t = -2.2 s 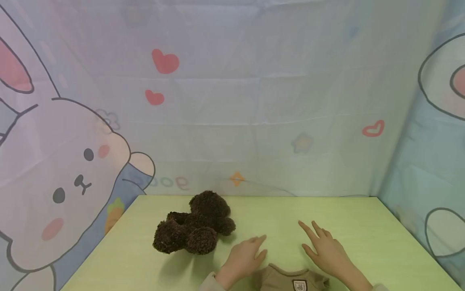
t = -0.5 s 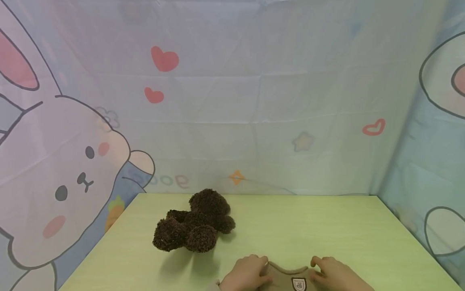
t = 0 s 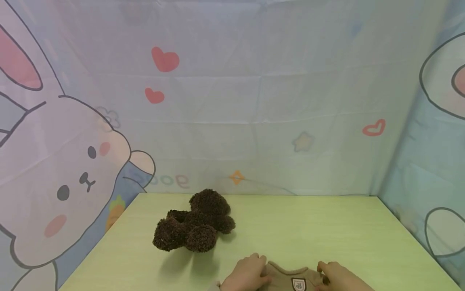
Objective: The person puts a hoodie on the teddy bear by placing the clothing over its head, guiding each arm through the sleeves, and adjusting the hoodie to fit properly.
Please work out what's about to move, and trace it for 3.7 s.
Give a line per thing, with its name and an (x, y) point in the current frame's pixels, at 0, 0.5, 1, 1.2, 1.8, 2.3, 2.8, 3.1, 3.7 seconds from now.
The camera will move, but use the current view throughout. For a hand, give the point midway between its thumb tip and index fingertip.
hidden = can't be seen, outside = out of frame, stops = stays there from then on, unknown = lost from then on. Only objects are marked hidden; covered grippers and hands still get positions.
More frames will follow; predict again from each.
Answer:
small beige hoodie with badge: (289, 281) (289, 277) (288, 270) (287, 266) (286, 250) (274, 234) (246, 232) (232, 229) (215, 211)
left hand: (263, 269) (261, 260) (261, 251) (260, 248) (260, 235) (250, 224) (224, 226) (209, 223) (191, 204)
right hand: (308, 274) (308, 270) (307, 261) (307, 259) (303, 240) (296, 220) (268, 220) (256, 216) (239, 210)

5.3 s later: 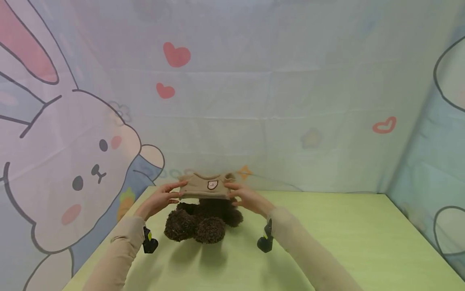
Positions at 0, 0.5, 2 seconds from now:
right hand: (225, 187) (225, 196) (228, 200)

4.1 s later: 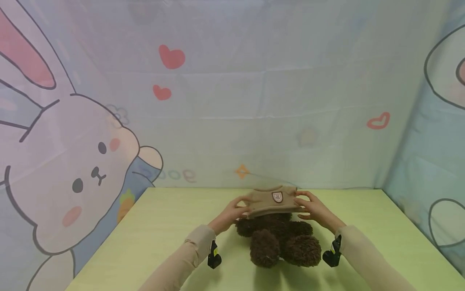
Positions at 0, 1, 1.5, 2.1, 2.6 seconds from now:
small beige hoodie with badge: (271, 200) (269, 187) (270, 193) (271, 194) (270, 183)
left hand: (248, 199) (248, 188) (251, 196) (253, 197) (251, 189)
right hand: (289, 193) (285, 183) (284, 188) (284, 192) (285, 182)

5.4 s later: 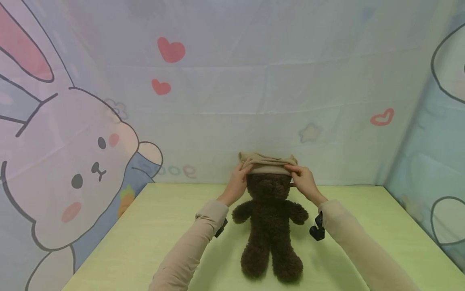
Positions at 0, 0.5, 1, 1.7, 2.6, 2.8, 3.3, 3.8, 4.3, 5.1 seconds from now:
small beige hoodie with badge: (269, 163) (268, 157) (265, 156) (267, 161) (272, 164) (272, 165) (273, 169) (273, 170) (274, 172) (273, 190)
left hand: (247, 166) (244, 160) (239, 158) (242, 168) (248, 174) (248, 180) (253, 181) (256, 178) (263, 188) (261, 202)
right hand: (283, 166) (282, 160) (282, 162) (287, 169) (287, 173) (289, 177) (284, 181) (282, 177) (280, 187) (286, 203)

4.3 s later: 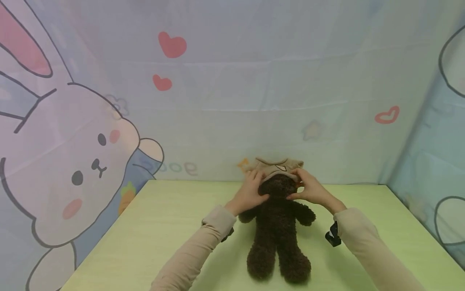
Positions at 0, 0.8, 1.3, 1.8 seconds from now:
small beige hoodie with badge: (276, 168) (275, 186) stops
left hand: (265, 184) (263, 198) (257, 188) (251, 170)
right hand: (282, 183) (289, 199) (287, 185) (287, 169)

